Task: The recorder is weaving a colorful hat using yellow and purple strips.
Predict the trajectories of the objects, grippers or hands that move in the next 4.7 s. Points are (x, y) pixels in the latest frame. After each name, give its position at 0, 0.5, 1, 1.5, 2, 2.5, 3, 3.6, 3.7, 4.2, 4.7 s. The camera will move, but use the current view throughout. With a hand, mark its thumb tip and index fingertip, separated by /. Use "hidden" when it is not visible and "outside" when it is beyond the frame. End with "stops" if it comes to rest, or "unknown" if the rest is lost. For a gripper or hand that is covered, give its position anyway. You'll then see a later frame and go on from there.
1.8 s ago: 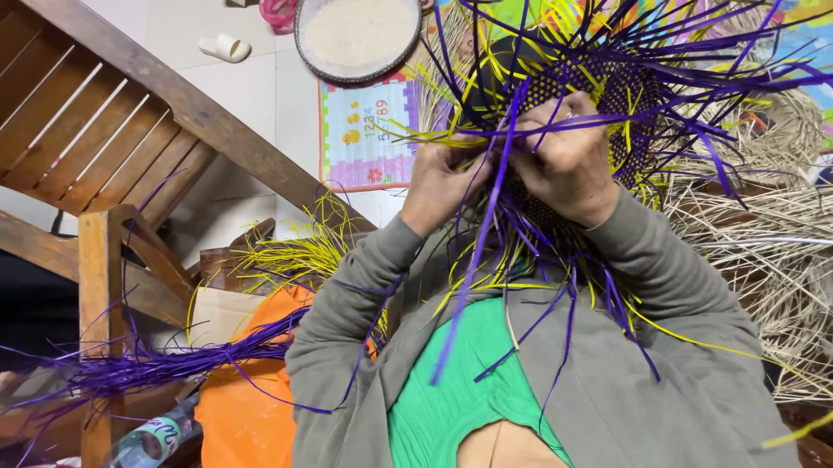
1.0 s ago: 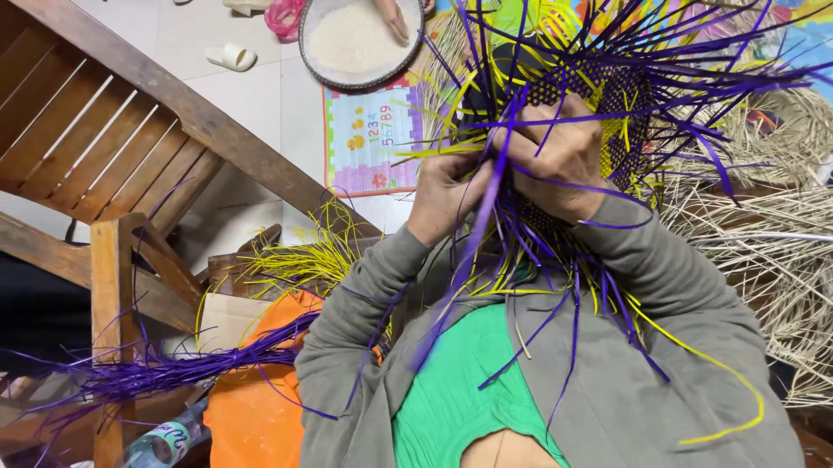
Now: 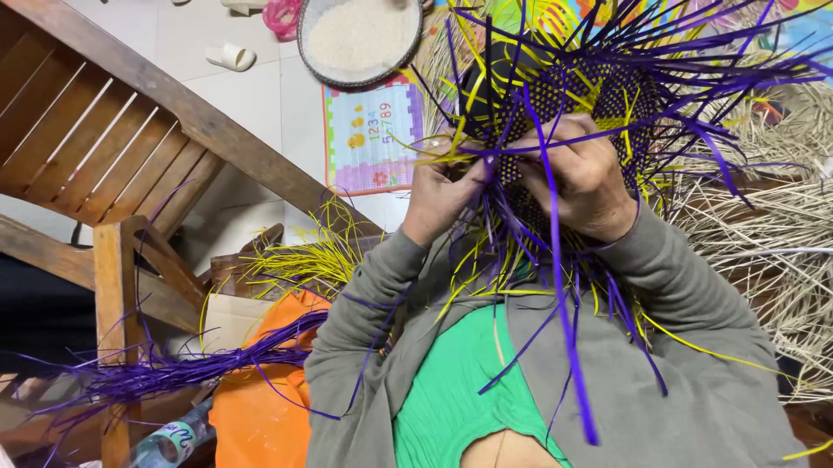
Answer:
purple and yellow woven hat: (565, 133) (565, 134) (563, 137) (561, 137) (563, 148) (564, 151) (555, 142) (564, 135) stops
left hand: (488, 160)/(488, 152) (480, 161)/(483, 150) (487, 160)/(481, 146) (482, 160)/(472, 143) (474, 157)/(479, 153) (473, 159)/(478, 154) (466, 156)/(472, 158) (473, 172)/(476, 155) (472, 170)/(474, 157) (479, 162)/(473, 146) (479, 160)/(478, 146)
right hand: (524, 169)/(516, 153) (522, 167)/(511, 149) (520, 165)/(505, 153) (518, 155)/(512, 139) (597, 107)/(591, 95) (638, 88)/(616, 92) (547, 156)/(543, 146) (498, 195)/(505, 174) (499, 195)/(507, 176) (503, 186)/(507, 158) (506, 179)/(507, 153)

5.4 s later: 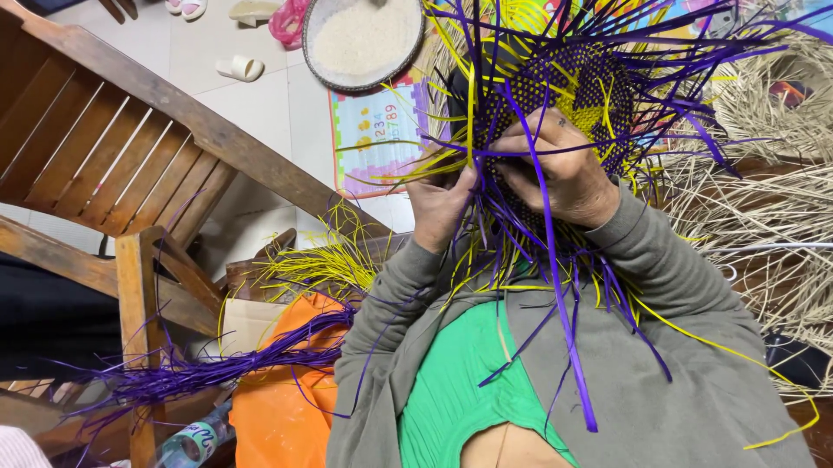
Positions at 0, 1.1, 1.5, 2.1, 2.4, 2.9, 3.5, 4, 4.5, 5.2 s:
left hand: (474, 166)/(468, 146) (475, 155)/(467, 141) (472, 160)/(462, 144) (478, 160)/(467, 138) (468, 155)/(462, 133) (477, 150)/(470, 132) (477, 153)/(468, 137) (467, 148)/(466, 133) (472, 161)/(461, 135) (469, 151)/(466, 138)
right hand: (502, 165)/(497, 149) (507, 164)/(490, 149) (502, 157)/(490, 141) (488, 169)/(486, 157) (503, 146)/(512, 135) (496, 151)/(492, 135) (501, 133)/(498, 127) (504, 142)/(512, 111) (498, 155)/(491, 139) (489, 168)/(500, 146)

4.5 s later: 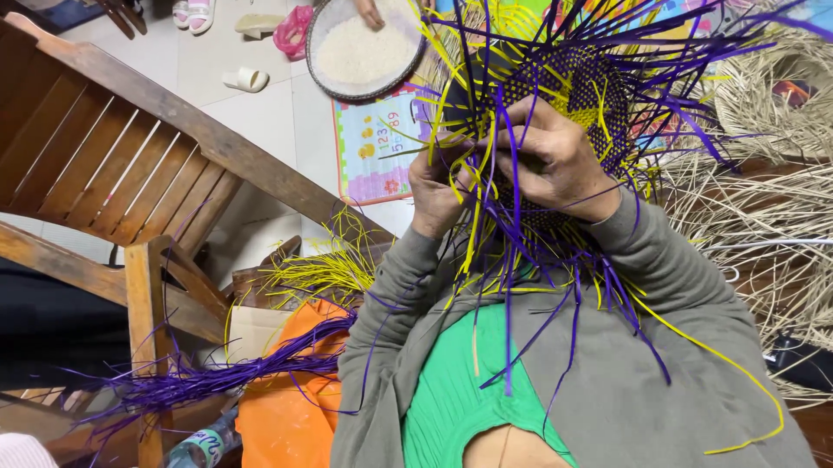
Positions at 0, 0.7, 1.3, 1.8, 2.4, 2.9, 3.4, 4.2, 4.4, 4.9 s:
left hand: (472, 164)/(461, 139) (469, 154)/(466, 142) (476, 166)/(477, 161) (475, 163)/(475, 151) (478, 165)/(472, 159) (465, 148)/(472, 161) (477, 153)/(481, 144) (469, 157)/(474, 151) (470, 161)/(470, 149) (463, 162)/(465, 148)
right hand: (497, 158)/(490, 142) (488, 170)/(500, 149) (504, 185)/(512, 171) (502, 196)/(507, 183) (581, 338)/(574, 320) (503, 180)/(505, 141) (503, 181)/(502, 151) (502, 181)/(505, 149) (502, 183)/(502, 151) (497, 165)/(486, 154)

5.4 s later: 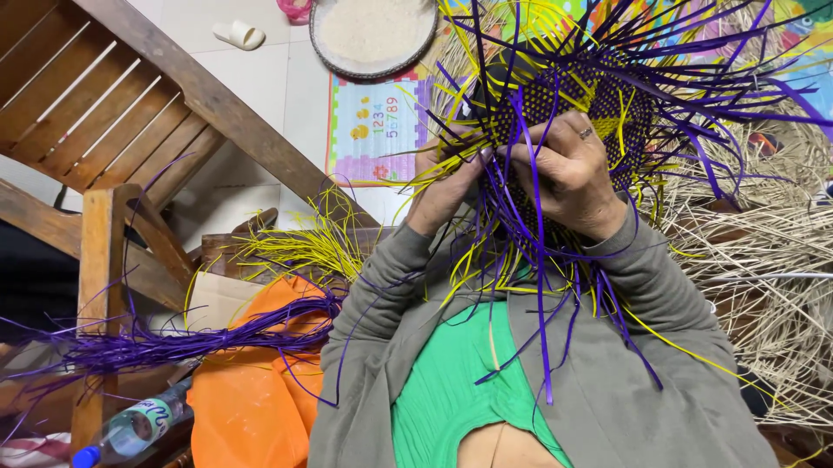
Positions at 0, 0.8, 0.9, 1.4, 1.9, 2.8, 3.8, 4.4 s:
right hand: (518, 160)/(514, 150) (526, 160)/(505, 139) (524, 162)/(504, 140) (522, 160)/(504, 145) (513, 155)/(522, 141) (548, 283)/(541, 268) (529, 156)/(518, 150) (519, 154)/(511, 145)

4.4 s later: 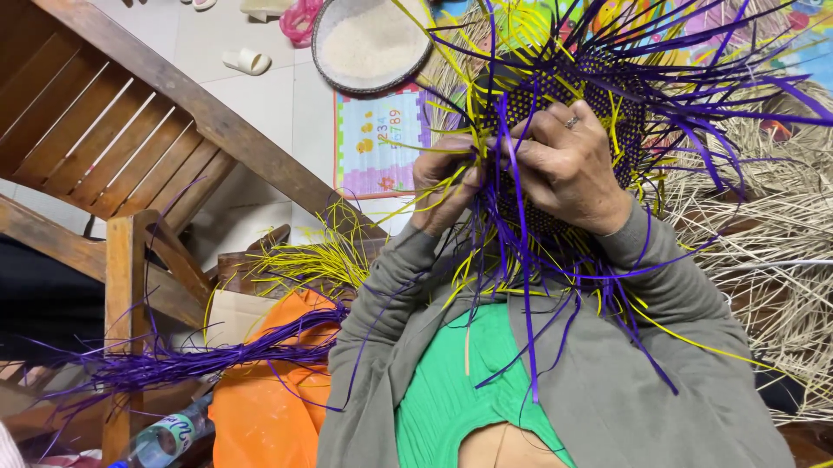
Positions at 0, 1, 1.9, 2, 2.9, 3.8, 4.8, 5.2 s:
left hand: (482, 171)/(474, 148) (479, 155)/(478, 145) (465, 139)/(494, 143) (458, 139)/(490, 147) (451, 168)/(464, 155) (463, 175)/(465, 161) (452, 177)/(457, 160) (453, 179)/(466, 168)
right hand: (509, 157)/(499, 149) (533, 242)/(533, 230) (480, 193)/(508, 172) (479, 193)/(515, 175) (498, 194)/(513, 151) (499, 192)/(506, 155) (501, 177)/(484, 168) (492, 176)/(484, 168)

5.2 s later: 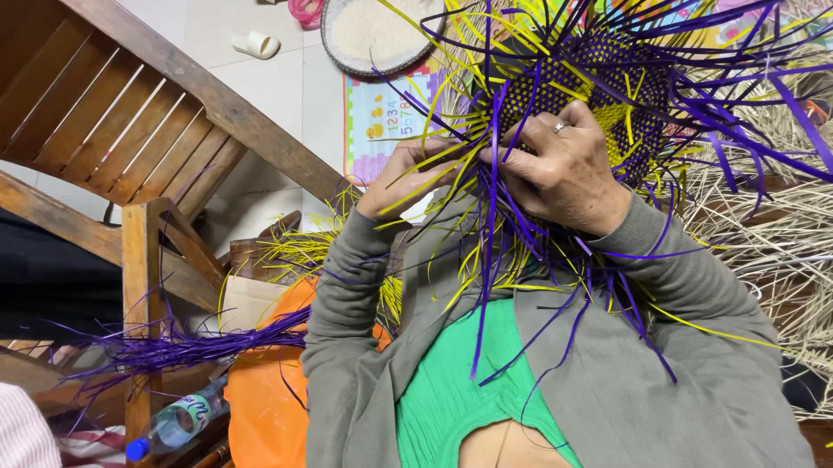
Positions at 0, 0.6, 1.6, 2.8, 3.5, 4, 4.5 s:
purple and yellow woven hat: (575, 120) (573, 119) (573, 117) (569, 118) (568, 121) (560, 126) (560, 124)
left hand: (458, 168)/(472, 156) (457, 161)/(464, 149) (448, 169)/(457, 144) (474, 164)/(477, 148) (476, 186)/(474, 170) (473, 166)/(474, 151) (468, 161)/(474, 159)
right hand: (498, 165)/(490, 157) (499, 164)/(494, 147) (495, 162)/(489, 153) (496, 171)/(481, 148) (475, 186)/(477, 162) (529, 191)/(516, 158) (499, 168)/(481, 150)

